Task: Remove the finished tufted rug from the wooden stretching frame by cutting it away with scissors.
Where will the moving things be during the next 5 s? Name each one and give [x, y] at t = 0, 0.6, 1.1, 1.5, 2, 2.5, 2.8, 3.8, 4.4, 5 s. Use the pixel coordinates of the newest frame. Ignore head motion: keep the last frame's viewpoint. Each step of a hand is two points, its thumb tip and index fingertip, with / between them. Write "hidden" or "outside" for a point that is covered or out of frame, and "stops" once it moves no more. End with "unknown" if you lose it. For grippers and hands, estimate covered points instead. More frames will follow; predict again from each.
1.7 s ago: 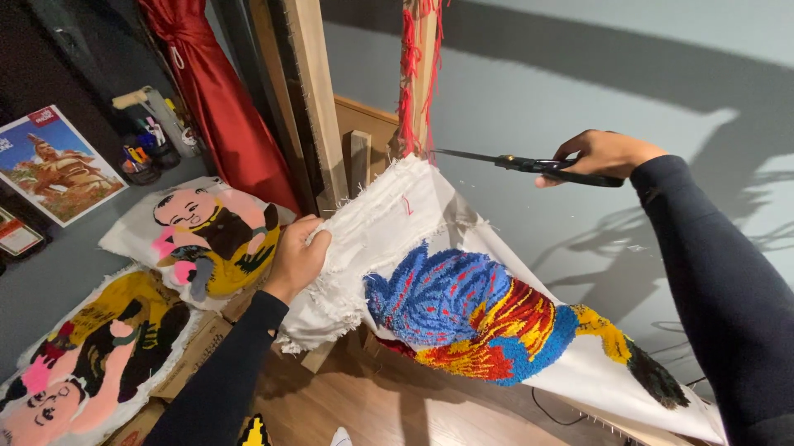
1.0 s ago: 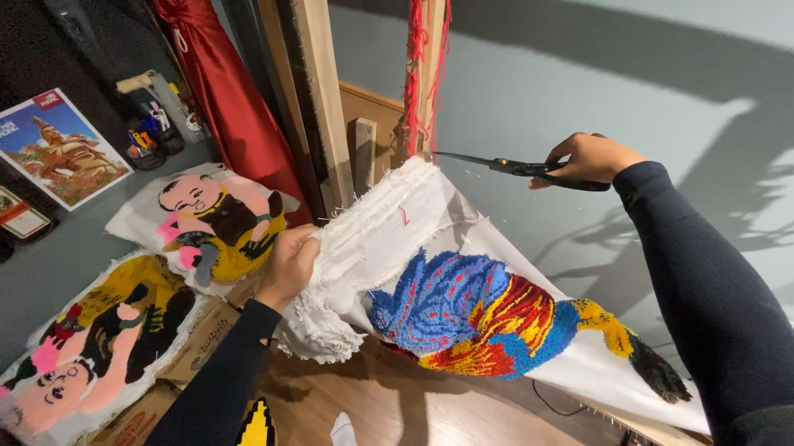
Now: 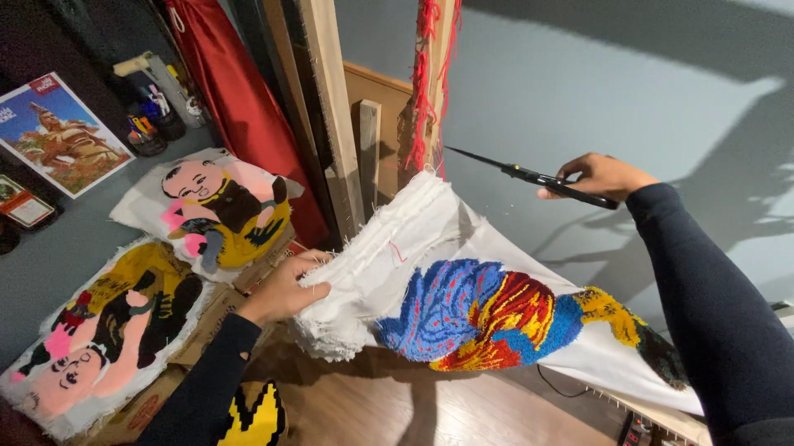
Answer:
large black scissors: [531, 177] [409, 214] [447, 213] [465, 216] [528, 219] [518, 192] [530, 194] [519, 199] [519, 204] [524, 203]
tufted rooster rug on white cloth: [490, 304] [496, 297] [497, 292] [513, 294] [505, 291] [506, 291] [509, 293] [514, 300] [511, 305] [512, 307]
left hand: [327, 288]/[330, 285] [355, 315]/[362, 307] [380, 277]/[386, 275] [448, 206]/[448, 214] [432, 199]/[423, 210] [425, 203]/[417, 207] [421, 202]/[414, 204] [424, 217]/[419, 219] [414, 232]/[409, 236] [412, 249]/[408, 255]
right hand: [542, 201]/[560, 188] [401, 240]/[414, 242] [423, 246]/[432, 240] [436, 248]/[446, 246] [534, 238]/[552, 238] [528, 212]/[549, 213] [544, 212]/[564, 214] [533, 219]/[551, 217] [529, 225]/[547, 214] [533, 225]/[555, 216]

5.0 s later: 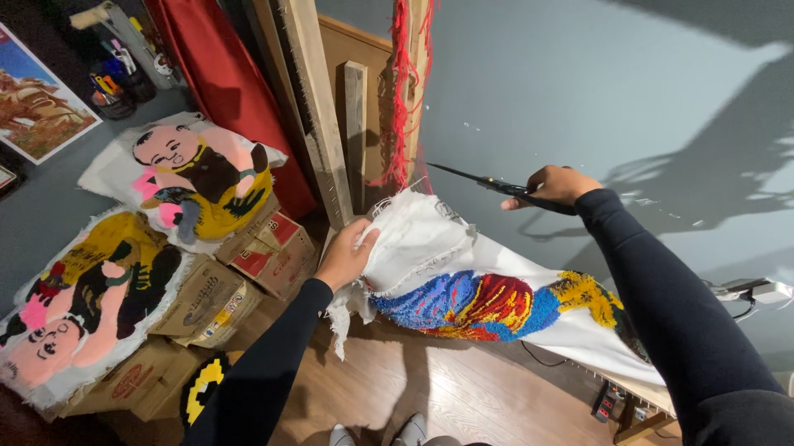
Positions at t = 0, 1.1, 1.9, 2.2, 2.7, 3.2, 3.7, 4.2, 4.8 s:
large black scissors: [500, 186] [491, 202] [481, 215] [481, 215] [480, 224] [473, 227] [470, 231] [474, 232] [481, 226]
tufted rooster rug on white cloth: [478, 295] [473, 296] [473, 301] [472, 304] [474, 305] [470, 308] stops
left hand: [378, 231]/[374, 237] [369, 268]/[369, 272] [362, 290]/[363, 290] [357, 297]/[355, 302] [363, 300]/[360, 307] [361, 285]/[357, 294] [360, 274]/[352, 285] [362, 272]/[352, 284] [366, 265]/[356, 277]
right hand: [506, 210]/[532, 200] [498, 223]/[521, 209] [475, 232]/[506, 211] [476, 232]/[504, 211] [474, 242]/[504, 223] [472, 244]/[498, 223] [479, 240]/[499, 231] [477, 238]/[493, 228] [493, 233]/[508, 231]

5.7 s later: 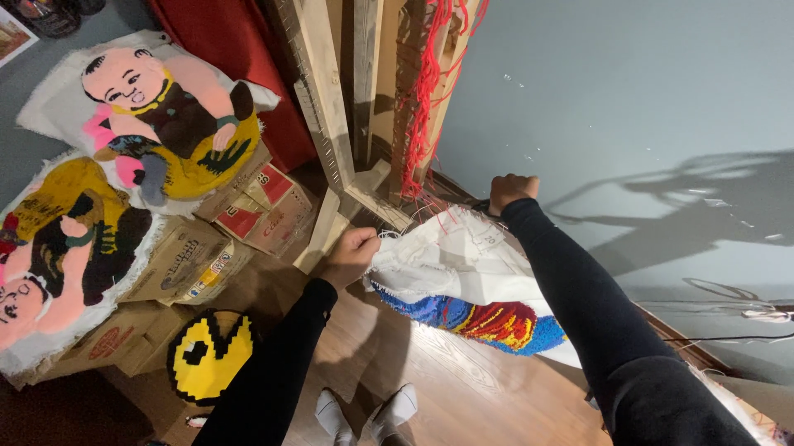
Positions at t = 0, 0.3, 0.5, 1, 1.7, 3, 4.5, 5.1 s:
large black scissors: [481, 206] [501, 220] [498, 234] [496, 213] [494, 232] [610, 404] outside outside
tufted rooster rug on white cloth: [478, 300] [483, 307] [491, 305] [503, 313] [506, 322] [526, 350] [536, 360] [565, 379]
left hand: [376, 241]/[363, 254] [385, 263]/[377, 274] [412, 288]/[398, 297] [432, 320]/[412, 324] [435, 347]/[417, 350] [448, 345]/[459, 348] [447, 400]/[444, 401] outside/[593, 436]
right hand: [494, 206]/[503, 206] [498, 227]/[526, 221] [497, 254]/[527, 239] [496, 231]/[523, 220] [483, 250]/[517, 247] [600, 422]/[599, 438] outside outside

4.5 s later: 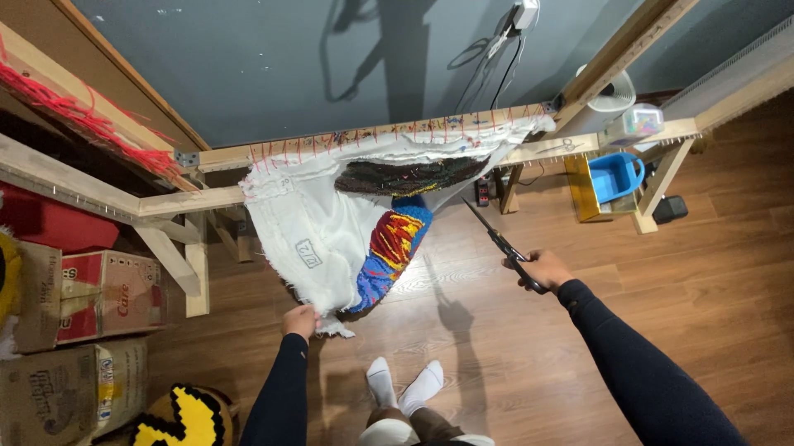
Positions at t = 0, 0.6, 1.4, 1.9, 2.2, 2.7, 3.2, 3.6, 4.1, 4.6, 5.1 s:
large black scissors: [504, 245] [486, 254] [605, 283] [647, 217] [642, 168] [626, 131] [601, 115] [589, 106] [573, 104] [559, 101] [544, 112]
tufted rooster rug on white cloth: [378, 223] [390, 220] [390, 220] [390, 220] [390, 220] [383, 199] [375, 189] [364, 189] [357, 197] [351, 197] [351, 200]
left hand: [312, 305]/[315, 307] [403, 248]/[404, 243] [585, 263]/[584, 267] [575, 220]/[571, 216] [547, 178]/[543, 181] [543, 129]/[535, 134] [543, 111]/[526, 106] [524, 113]/[508, 112] [502, 121]/[489, 124] [488, 124]/[477, 127] [478, 127]/[468, 130]
right hand: [504, 261]/[520, 272] [496, 279]/[516, 272] [619, 314]/[634, 301] [657, 238]/[655, 254] [653, 186]/[650, 204] [639, 145]/[640, 163] [619, 128]/[630, 141] [608, 115]/[621, 127] [595, 112]/[606, 124] [584, 107]/[586, 124] [566, 120]/[577, 131]

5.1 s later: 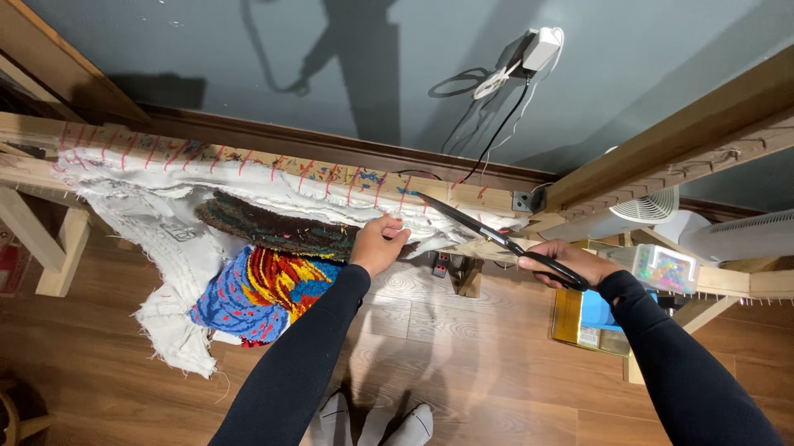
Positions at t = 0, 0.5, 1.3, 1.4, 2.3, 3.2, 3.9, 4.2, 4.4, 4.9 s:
large black scissors: [499, 239] [483, 227] [442, 221] [434, 216] [397, 197] [408, 192] [377, 181] [377, 186] stops
left hand: [408, 233]/[400, 228] [391, 231]/[383, 228] [355, 232]/[348, 230] [352, 233]/[345, 232] [304, 202]/[300, 199] [280, 205]/[283, 203] [266, 206]/[267, 206] [271, 205]/[264, 198] [271, 207]/[259, 187] [282, 195]/[274, 173]
right hand: [521, 263]/[535, 277] [502, 248]/[511, 265] [459, 237]/[465, 252] [452, 235]/[459, 248] [409, 214]/[423, 227] [426, 210]/[451, 222] [394, 196]/[424, 213] [393, 198]/[425, 213] [395, 200]/[431, 212] [400, 199]/[433, 215]

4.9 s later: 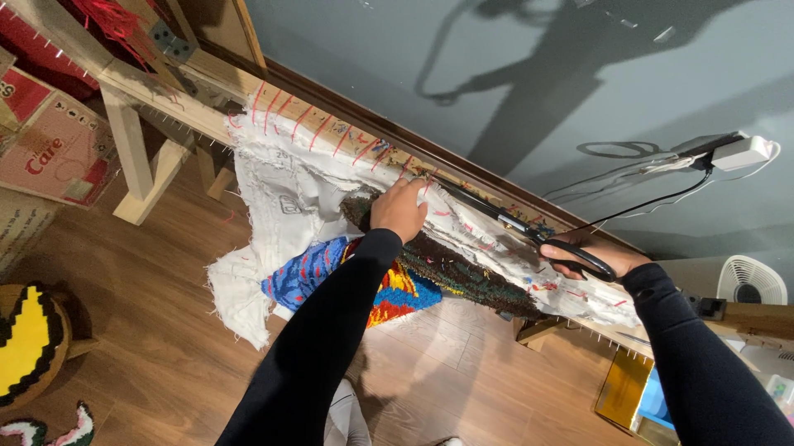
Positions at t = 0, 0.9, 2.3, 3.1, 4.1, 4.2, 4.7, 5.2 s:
large black scissors: [524, 228] [488, 216] [473, 210] [465, 208] [421, 185] [419, 181] [405, 169] [390, 161]
tufted rooster rug on white cloth: [347, 238] [364, 250] [375, 260] [376, 266] [375, 260] [377, 259] [371, 257] [369, 259]
left hand: [425, 204]/[421, 180] [380, 186]/[365, 174] [384, 181]/[387, 191] [387, 190]/[389, 194] [387, 194]/[389, 200] [388, 195]/[389, 202] [386, 204]/[389, 212] [387, 204]/[390, 211]
right hand: [545, 249]/[568, 273] [506, 235]/[525, 253] [488, 226]/[511, 247] [479, 224]/[489, 246] [433, 199]/[457, 218] [431, 195]/[449, 215] [415, 183]/[435, 203] [399, 175]/[425, 196]

